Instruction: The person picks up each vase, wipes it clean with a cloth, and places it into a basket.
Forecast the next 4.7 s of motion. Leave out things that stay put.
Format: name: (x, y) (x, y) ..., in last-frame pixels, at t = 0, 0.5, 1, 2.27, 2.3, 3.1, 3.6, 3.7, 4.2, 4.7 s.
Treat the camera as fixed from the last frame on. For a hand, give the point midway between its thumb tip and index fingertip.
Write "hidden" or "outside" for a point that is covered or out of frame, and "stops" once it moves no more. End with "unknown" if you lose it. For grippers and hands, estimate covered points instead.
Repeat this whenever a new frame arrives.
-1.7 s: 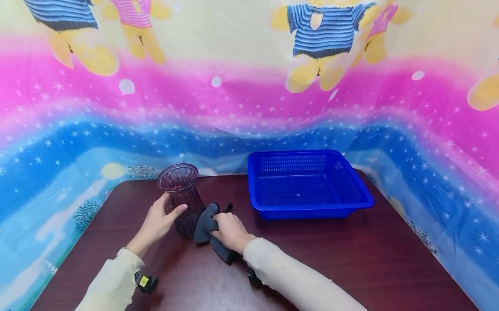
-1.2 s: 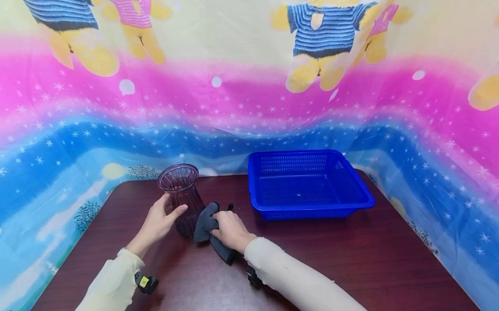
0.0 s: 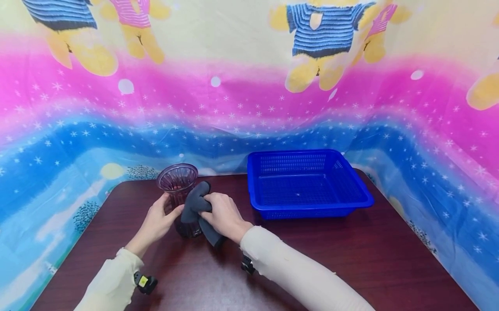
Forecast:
dark grey cloth: (199, 211) (198, 210) (203, 217) (210, 228) (210, 229) (208, 225) (203, 217) (203, 216) (198, 209) (198, 209)
right hand: (203, 209) (201, 206) (206, 216) (212, 227) (212, 227) (209, 222) (207, 216) (206, 214) (203, 206) (202, 207)

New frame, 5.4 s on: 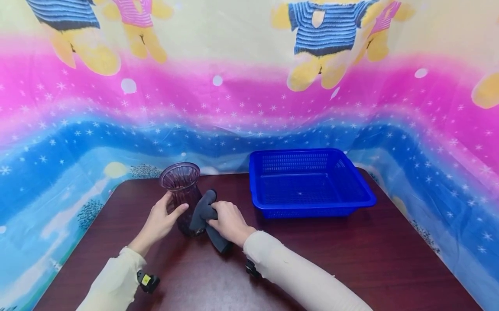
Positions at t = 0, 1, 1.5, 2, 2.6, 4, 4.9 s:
dark grey cloth: (207, 219) (212, 228) (210, 225) (205, 216) (200, 207) (209, 222) (213, 228)
right hand: (210, 217) (214, 226) (212, 223) (209, 214) (204, 203) (212, 220) (215, 225)

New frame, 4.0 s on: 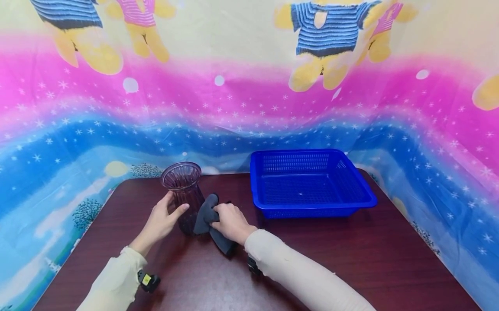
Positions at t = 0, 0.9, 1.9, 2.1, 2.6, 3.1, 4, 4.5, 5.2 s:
dark grey cloth: (210, 221) (213, 228) (213, 228) (213, 227) (214, 227) (213, 228) (212, 226) (207, 218) (201, 206)
right hand: (213, 220) (216, 225) (216, 227) (216, 227) (216, 227) (216, 227) (214, 226) (210, 216) (203, 202)

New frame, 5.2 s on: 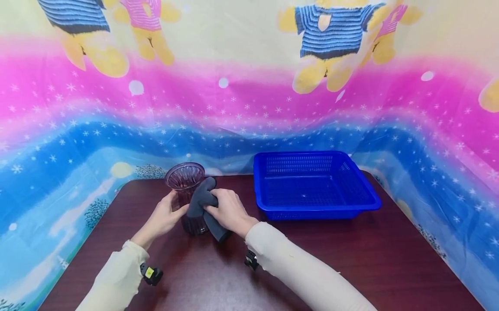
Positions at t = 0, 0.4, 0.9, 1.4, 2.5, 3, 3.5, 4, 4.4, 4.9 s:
dark grey cloth: (204, 207) (203, 205) (206, 214) (212, 224) (214, 227) (211, 219) (206, 210) (204, 205) (204, 205) (206, 213)
right hand: (207, 203) (206, 203) (210, 211) (216, 223) (217, 226) (215, 216) (210, 205) (208, 200) (207, 202) (211, 209)

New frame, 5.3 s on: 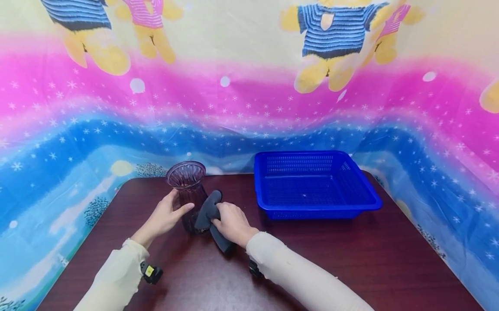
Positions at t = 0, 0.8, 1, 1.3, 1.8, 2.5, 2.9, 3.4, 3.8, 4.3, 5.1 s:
dark grey cloth: (211, 219) (215, 226) (214, 226) (215, 226) (212, 224) (207, 212) (204, 207) (203, 206) (205, 211) (210, 220) (214, 227)
right hand: (215, 215) (219, 224) (219, 225) (219, 226) (216, 222) (211, 208) (208, 202) (207, 203) (209, 208) (214, 219) (218, 226)

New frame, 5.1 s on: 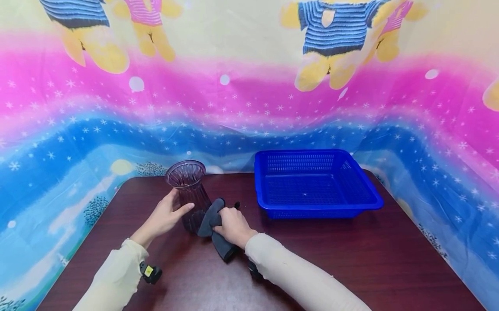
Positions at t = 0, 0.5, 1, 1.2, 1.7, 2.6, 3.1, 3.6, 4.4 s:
dark grey cloth: (214, 226) (213, 225) (210, 214) (208, 211) (205, 205) (211, 218) (214, 227) stops
right hand: (218, 225) (216, 221) (213, 212) (211, 208) (208, 202) (215, 216) (219, 225) stops

